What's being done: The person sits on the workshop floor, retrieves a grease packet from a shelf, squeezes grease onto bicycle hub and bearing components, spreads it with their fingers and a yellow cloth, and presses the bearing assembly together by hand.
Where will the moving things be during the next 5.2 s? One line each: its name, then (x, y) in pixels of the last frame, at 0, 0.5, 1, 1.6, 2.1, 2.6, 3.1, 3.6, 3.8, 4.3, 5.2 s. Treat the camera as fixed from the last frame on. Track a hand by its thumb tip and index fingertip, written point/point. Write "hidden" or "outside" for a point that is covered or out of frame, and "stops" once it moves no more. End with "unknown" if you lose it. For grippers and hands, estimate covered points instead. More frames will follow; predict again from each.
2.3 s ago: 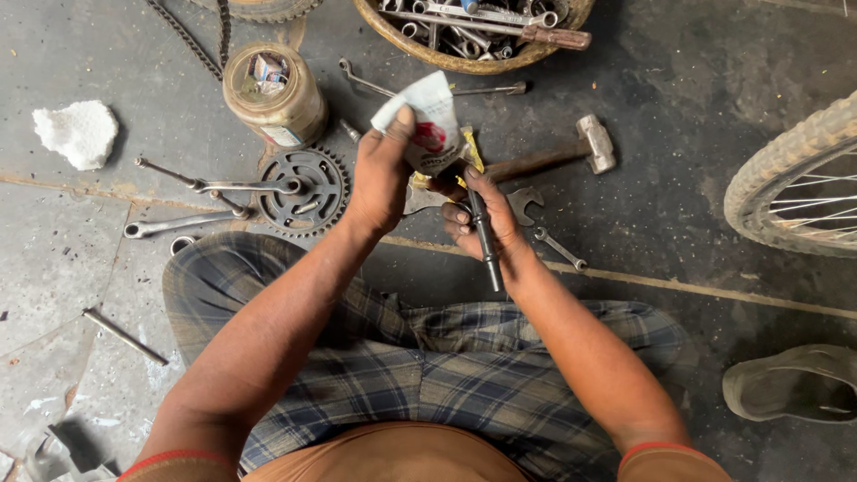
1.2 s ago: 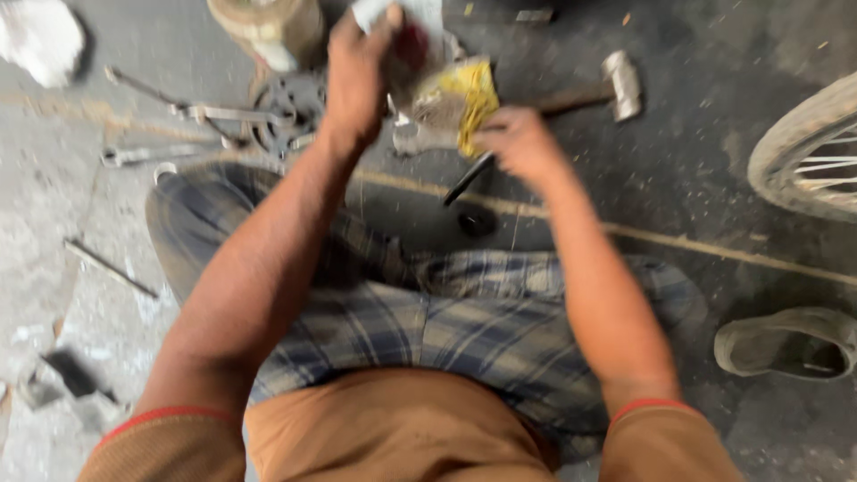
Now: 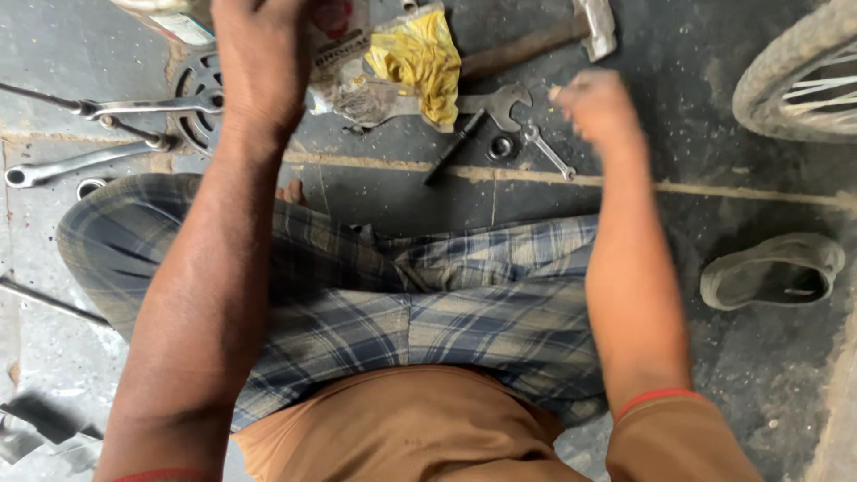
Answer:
white printed plastic packet: (341, 54) (388, 186) (208, 182) outside stops
yellow grease packet: (418, 64) (418, 64) (418, 64) (377, 63) (415, 8) outside (342, 50) (407, 31) (428, 19) outside (567, 45)
black bearing cup: hidden (540, 88) (534, 73) stops
left hand: outside (398, 182)/(415, 160) unknown
right hand: (545, 103)/(555, 105) (550, 90)/(549, 73) (535, 81)/(540, 77) (430, 81)/(428, 67) (510, 45)/outside outside (492, 23)/outside (474, 50)/(462, 6) (484, 32)/outside (534, 31)/outside (502, 23)/outside

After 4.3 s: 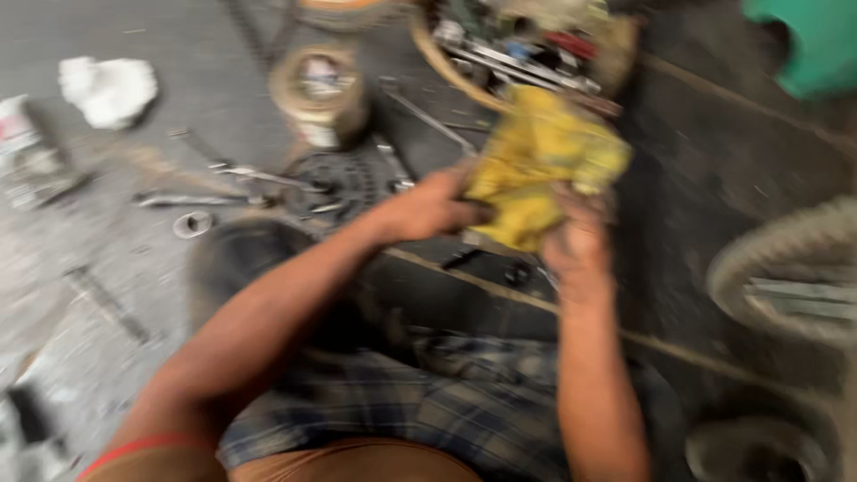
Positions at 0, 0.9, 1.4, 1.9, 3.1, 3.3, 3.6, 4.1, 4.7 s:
yellow grease packet: (542, 163) (514, 187) (511, 198) (508, 206) (505, 221) (509, 209) (519, 209) (455, 213) (431, 194)
black bearing cup: (518, 273) (518, 273) (518, 273) (518, 273) (518, 273) (518, 273) (518, 273) (518, 273) (504, 239)
left hand: (488, 217)/(503, 167) (488, 207)/(498, 167) (482, 212)/(493, 168) (487, 218)/(494, 186) (482, 221)/(479, 219) (485, 206)/(482, 205) (490, 205)/(485, 204) (450, 197)/(443, 194) (430, 177)/(407, 148)
right hand: (562, 196)/(572, 156) (540, 185)/(540, 167) (500, 194)/(497, 176) (509, 199)/(508, 174) (545, 186)/(546, 177) (563, 181)/(566, 178) (583, 181)/(592, 186) (576, 217)/(594, 199) (507, 266)/(536, 231)

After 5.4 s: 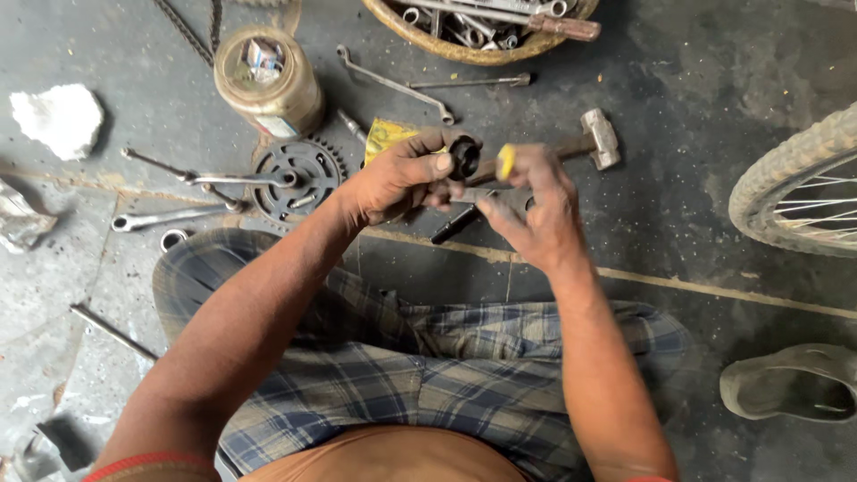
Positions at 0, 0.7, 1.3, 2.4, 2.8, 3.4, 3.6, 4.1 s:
black bearing cup: (462, 157) (463, 164) (455, 154) (451, 154) (447, 156) (456, 178) (423, 152) (434, 153)
left hand: (449, 161)/(472, 146) (457, 179)/(468, 147) (442, 169)/(465, 140) (445, 182)/(453, 132) (434, 129)/(447, 156) (451, 152)/(454, 175) (422, 112)/(437, 171) (434, 141)/(444, 155)
right hand: (475, 203)/(505, 163) (438, 240)/(484, 184) (458, 224)/(471, 161) (495, 194)/(475, 173) (466, 199)/(471, 146) (490, 181)/(503, 117) (491, 187)/(476, 149) (463, 203)/(449, 177)

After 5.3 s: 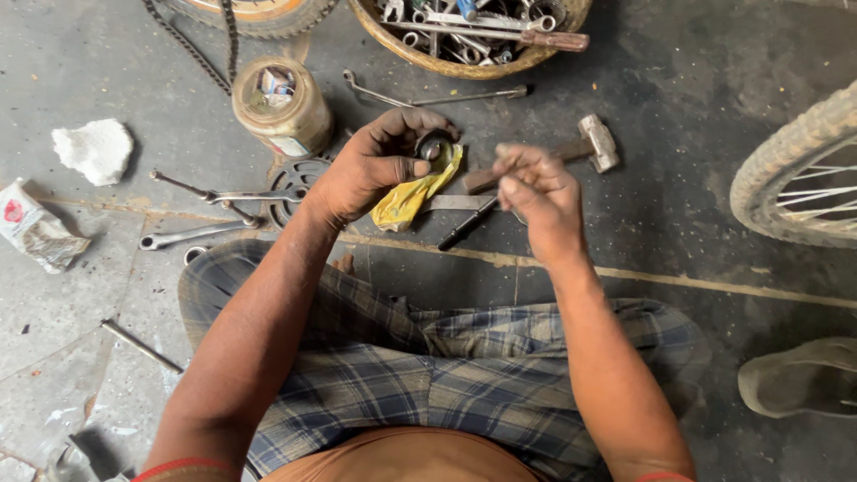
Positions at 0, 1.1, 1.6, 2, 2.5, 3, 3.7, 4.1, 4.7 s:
yellow grease packet: (415, 189) (415, 189) (415, 189) (407, 178) (482, 162) (473, 190) (503, 185) (505, 181) (422, 164)
black bearing cup: (433, 147) hidden (568, 206) stops
black bearing cup: (550, 179) (550, 179) hidden hidden hidden hidden hidden hidden (437, 158)
left hand: (429, 171)/(445, 126) (400, 157)/(385, 135) (429, 135)/(436, 154) (406, 167)/(381, 169) (441, 161)/(440, 152) (454, 176)/(457, 172) (470, 197)/(473, 182) (462, 195)/(464, 188) (376, 95)/(447, 112)
right hand: (495, 187)/(496, 157) (538, 182)/(561, 153) (476, 162)/(504, 129) (442, 184)/(464, 149) (518, 131)/(504, 114) (475, 161)/(474, 141) (542, 133)/(545, 126) (567, 126)/(575, 122) (471, 176)/(489, 129)

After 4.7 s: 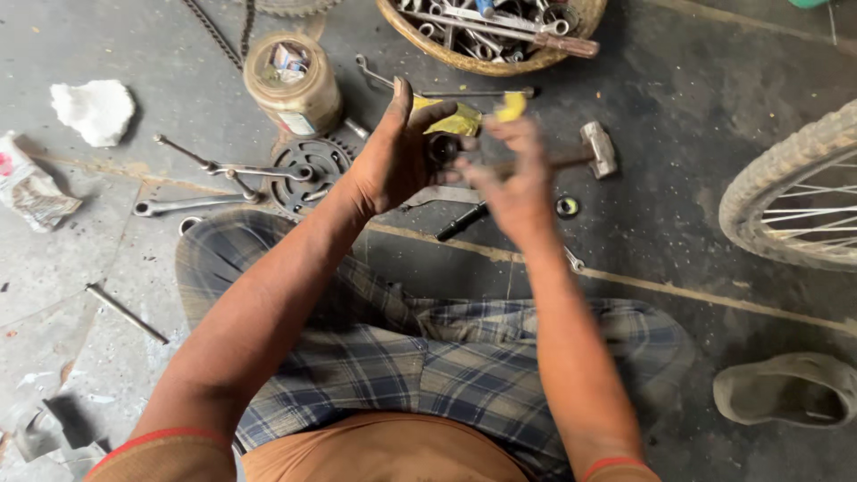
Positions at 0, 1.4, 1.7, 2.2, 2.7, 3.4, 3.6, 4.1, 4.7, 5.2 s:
black bearing cup: (443, 149) (477, 135) (466, 122) (463, 123) (464, 130) (444, 140) (446, 141) (449, 152) (446, 153) (443, 142)
left hand: (392, 77)/(458, 104) (463, 141)/(474, 108) (449, 128)/(467, 103) (445, 134)/(461, 97) (448, 137)/(465, 104) (433, 103)/(446, 138) (439, 107)/(453, 135) (453, 118)/(450, 150) (449, 115)/(446, 151) (438, 109)/(446, 135)
right hand: (476, 168)/(498, 123) (454, 201)/(483, 170) (467, 179)/(485, 137) (505, 163)/(497, 149) (482, 178)/(483, 146) (467, 177)/(467, 141) (457, 185)/(467, 130) (468, 178)/(470, 138) (492, 181)/(457, 160) (479, 193)/(472, 170)

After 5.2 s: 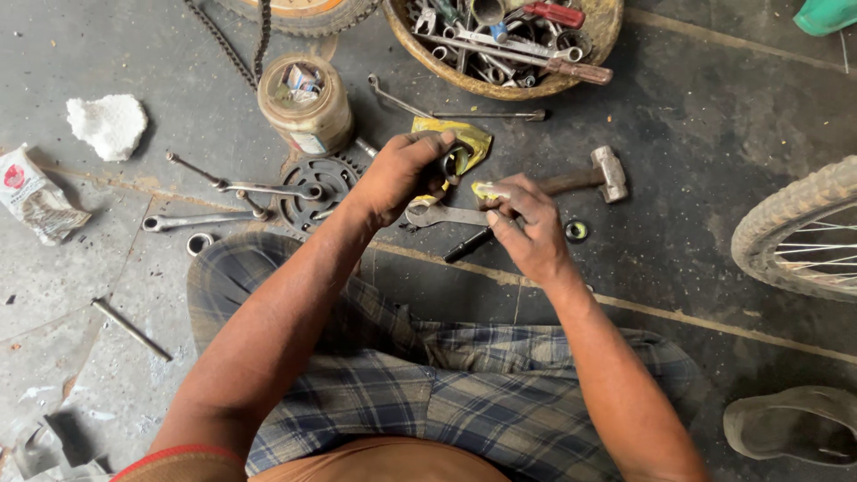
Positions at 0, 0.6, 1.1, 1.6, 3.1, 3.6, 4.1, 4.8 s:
black bearing cup: (453, 162) (466, 173) (469, 162) (484, 174) (445, 147) (456, 152) (463, 168) (530, 197)
left hand: (450, 134)/(458, 159) (461, 155)/(470, 166) (453, 164)/(476, 141) (471, 182)/(485, 159) (443, 162)/(451, 138) (447, 159)/(455, 136) (459, 172)/(467, 155) (300, 56)/(288, 46)
right hand: (489, 218)/(483, 195) (486, 213)/(471, 186) (494, 214)/(498, 188) (482, 217)/(496, 193) (519, 198)/(492, 171) (464, 223)/(478, 165) (468, 215)/(493, 174) (541, 208)/(561, 193)

